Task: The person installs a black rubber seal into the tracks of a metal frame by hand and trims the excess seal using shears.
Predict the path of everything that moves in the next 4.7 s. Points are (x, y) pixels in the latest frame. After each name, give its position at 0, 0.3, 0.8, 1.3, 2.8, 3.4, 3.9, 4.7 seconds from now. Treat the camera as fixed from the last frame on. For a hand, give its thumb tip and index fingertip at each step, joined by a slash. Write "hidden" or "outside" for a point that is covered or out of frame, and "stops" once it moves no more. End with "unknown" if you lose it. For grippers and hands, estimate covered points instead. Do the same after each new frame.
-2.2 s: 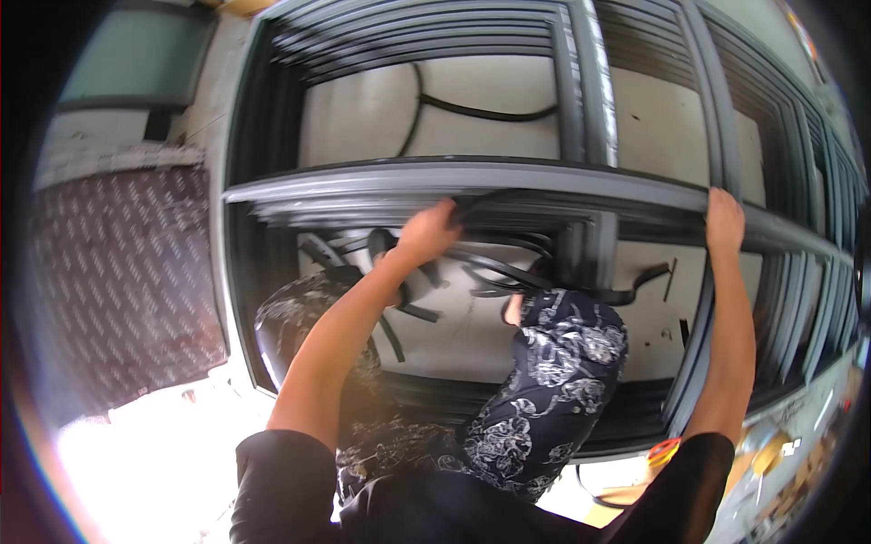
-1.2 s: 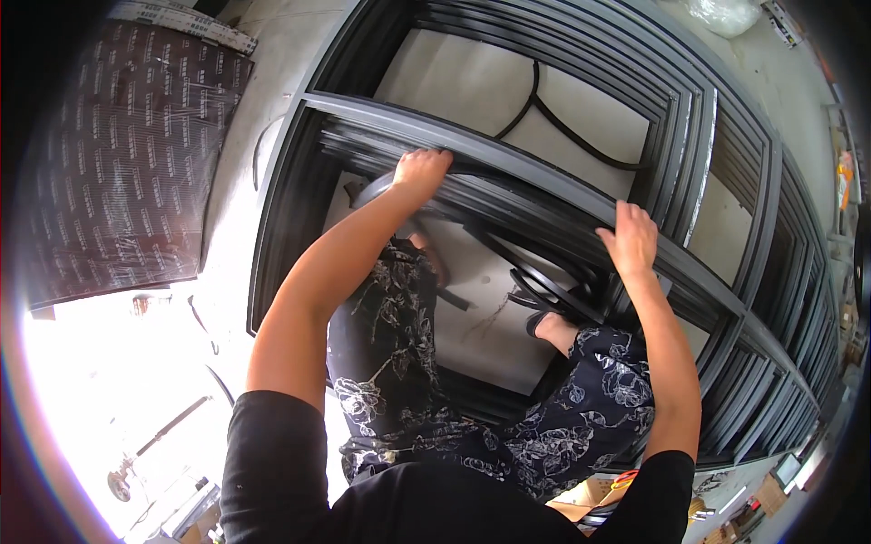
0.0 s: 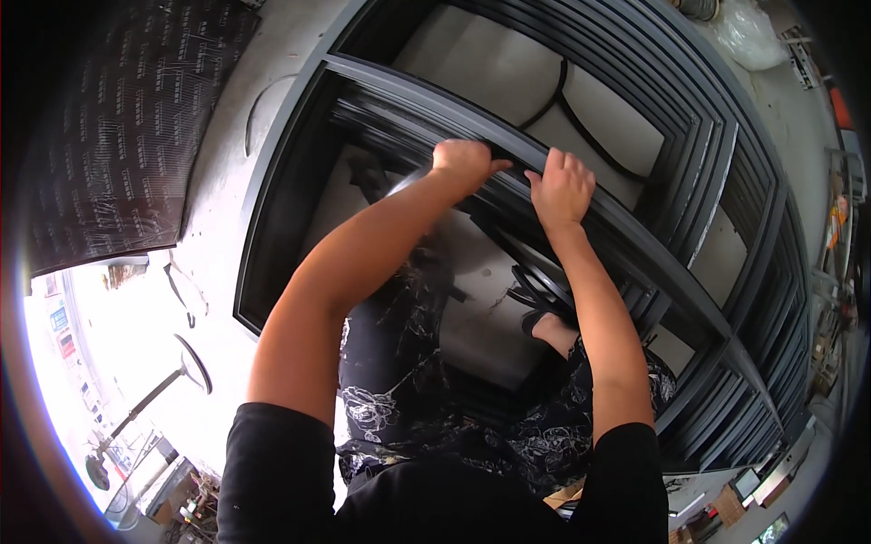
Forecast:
black rubber seal strip: (497, 155) (491, 150) (420, 127) (391, 117) (402, 111) (406, 116) (428, 114) (422, 113)
left hand: (508, 169)/(470, 170) (502, 165)/(463, 165) (396, 132)/(402, 121) (365, 93)/(368, 92) (365, 85)/(353, 89) (378, 93)/(387, 104) (403, 91)/(404, 105) (394, 89)/(378, 92)
right hand: (533, 171)/(553, 163) (578, 206)/(596, 191) (666, 279)/(679, 260) (467, 133)/(474, 100) (445, 126)/(451, 106) (448, 121)/(449, 105) (450, 121)/(459, 101) (451, 121)/(464, 99)

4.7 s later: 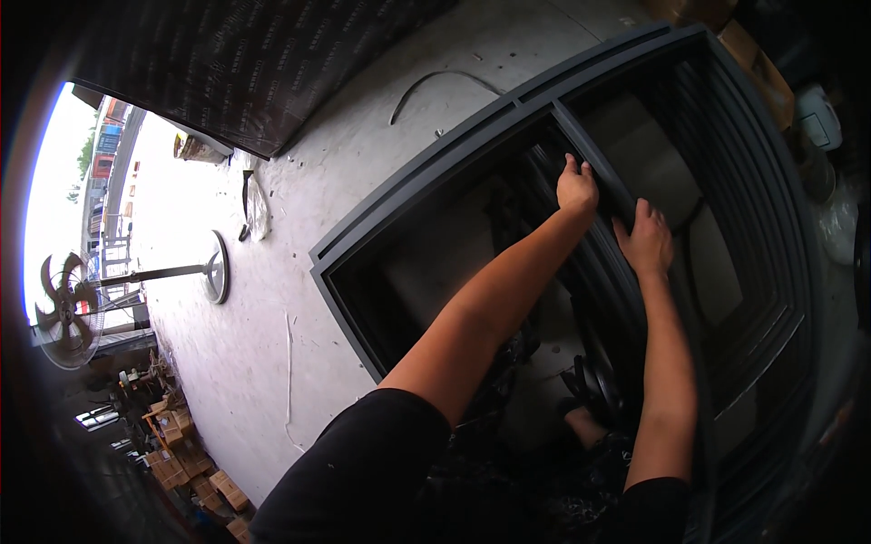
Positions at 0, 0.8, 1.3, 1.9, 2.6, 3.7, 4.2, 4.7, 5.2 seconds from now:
black rubber seal strip: (596, 197) (599, 202) (602, 198) (600, 199) (594, 195) (588, 197) (587, 206) (632, 272) (613, 240)
left hand: (586, 163)/(566, 154) (582, 159)/(558, 138) (583, 155)/(559, 147) (587, 164)/(575, 174) (577, 160)/(571, 167) (571, 153)/(566, 157) (598, 202)/(610, 218) (589, 186)/(586, 198) (582, 182)/(583, 192)
right hand: (619, 221)/(640, 210) (621, 216)/(642, 207) (624, 218)/(643, 204) (622, 218)/(642, 204) (616, 220)/(642, 208) (615, 219)/(640, 208) (614, 210)/(634, 211) (683, 388)/(679, 388) (696, 394)/(687, 387)

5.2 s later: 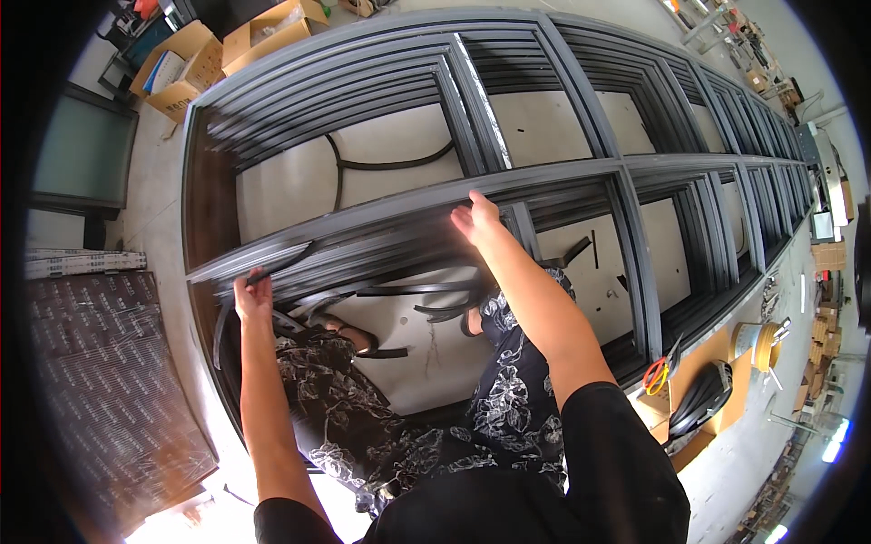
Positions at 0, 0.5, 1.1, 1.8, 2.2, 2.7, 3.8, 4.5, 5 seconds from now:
black rubber seal strip: (297, 257) (339, 287) (333, 290) (337, 252) (395, 251) (368, 297) (267, 395) (236, 369) (257, 361)
left hand: (242, 275)/(249, 276) (293, 264)/(288, 297) (266, 263)/(269, 291) (249, 266)/(263, 270) (211, 300)/(224, 293) (313, 357)/(318, 358) (247, 404)/(242, 396) (261, 461)/(251, 456) (279, 449)/(275, 444)
right hand: (471, 190)/(467, 199) (450, 196)/(450, 207) (410, 215)/(412, 224) (418, 273)/(426, 277) (457, 328)/(460, 314) (274, 254)/(280, 226) (285, 249)/(278, 222) (230, 354)/(240, 351) (237, 343)/(242, 336)

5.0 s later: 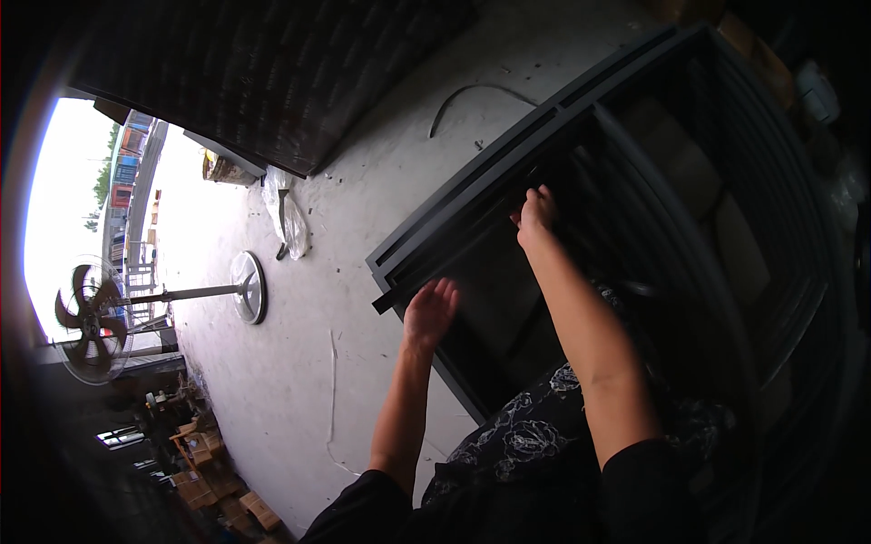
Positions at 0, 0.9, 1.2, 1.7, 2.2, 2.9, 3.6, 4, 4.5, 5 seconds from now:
black rubber seal strip: (517, 218) (502, 241) (509, 236) (522, 209) (529, 199) (527, 200) (528, 201) (508, 233) (529, 205) (521, 210)
left hand: (426, 288)/(432, 284) (550, 144)/(537, 122) (568, 136)/(548, 118) stops
right hand: (530, 186)/(534, 184) (527, 178)/(517, 185) (529, 188)/(522, 190) (527, 189)/(522, 189) (532, 190)/(526, 189) (527, 190)/(521, 188) (527, 190)/(521, 190) (536, 175)/(522, 171) (526, 181)/(513, 174) (505, 186)/(494, 182)

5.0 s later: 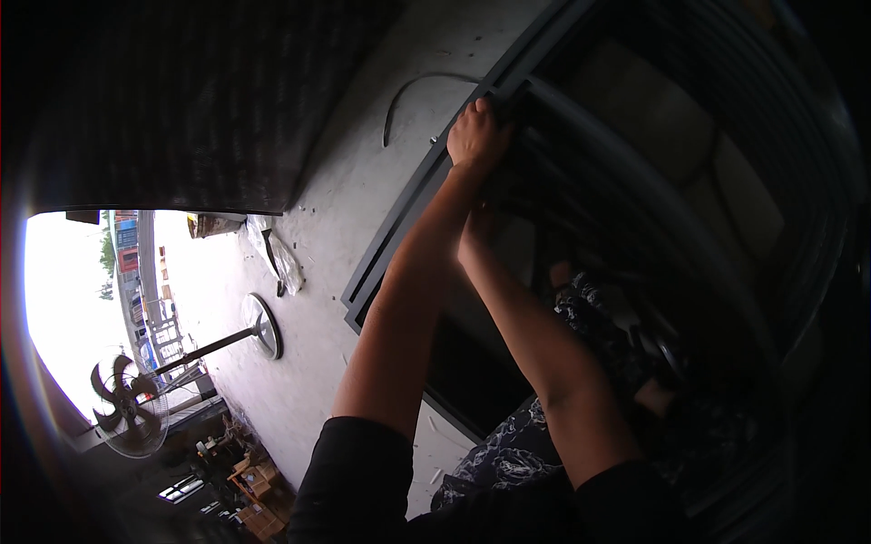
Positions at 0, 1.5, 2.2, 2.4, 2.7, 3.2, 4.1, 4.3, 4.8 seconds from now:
black rubber seal strip: (483, 211) (412, 300) (477, 269) (497, 260) (546, 237) (614, 168) (604, 149) (605, 149) (596, 154)
left hand: (509, 119)/(483, 108) (463, 176)/(439, 165) (459, 177)/(439, 161) (464, 177)/(440, 163) (523, 210)/(512, 196) (595, 124)/(573, 132) (577, 121)/(552, 105) stops
right hand: (458, 191)/(449, 186) (409, 358)/(404, 341) (601, 260)/(594, 234) (646, 280)/(636, 258) (662, 238)/(667, 223) (653, 221)/(673, 234) (659, 195)/(670, 157) (659, 193)/(670, 156) (656, 211)/(674, 170)

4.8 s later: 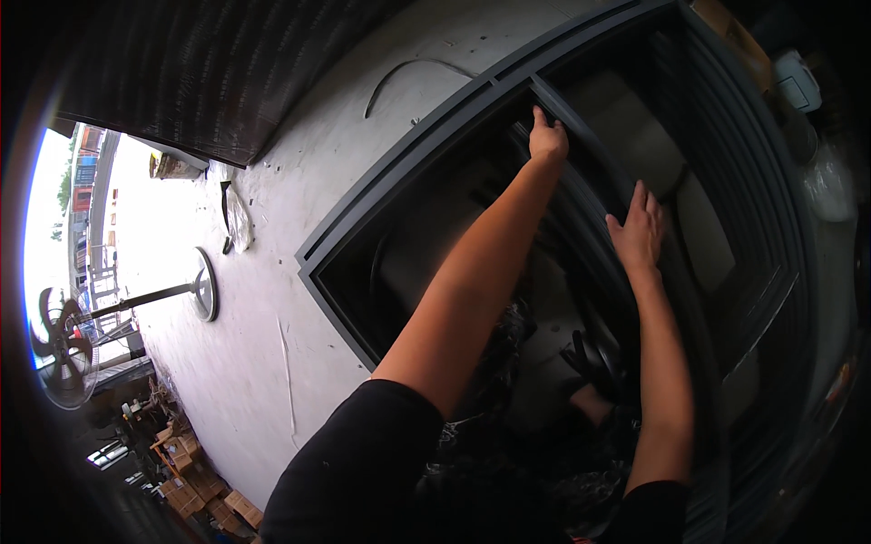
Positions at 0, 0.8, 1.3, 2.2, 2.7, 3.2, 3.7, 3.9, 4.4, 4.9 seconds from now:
black rubber seal strip: (569, 160) (548, 158) (623, 234) (549, 475) (607, 515) outside outside outside (618, 542) (618, 542)
left hand: (558, 123)/(535, 108) (525, 101)/(525, 107) (579, 207)/(581, 239) (542, 383)/(562, 406) (605, 429)/(612, 420) (620, 469)/(619, 464) (604, 383)/(605, 385) (597, 372)/(597, 376) (576, 366)/(575, 368) (569, 373)/(568, 373)
right hand: (617, 217)/(640, 184) (565, 379)/(577, 367) (613, 357)/(602, 352) (672, 526)/(674, 512) outside unknown

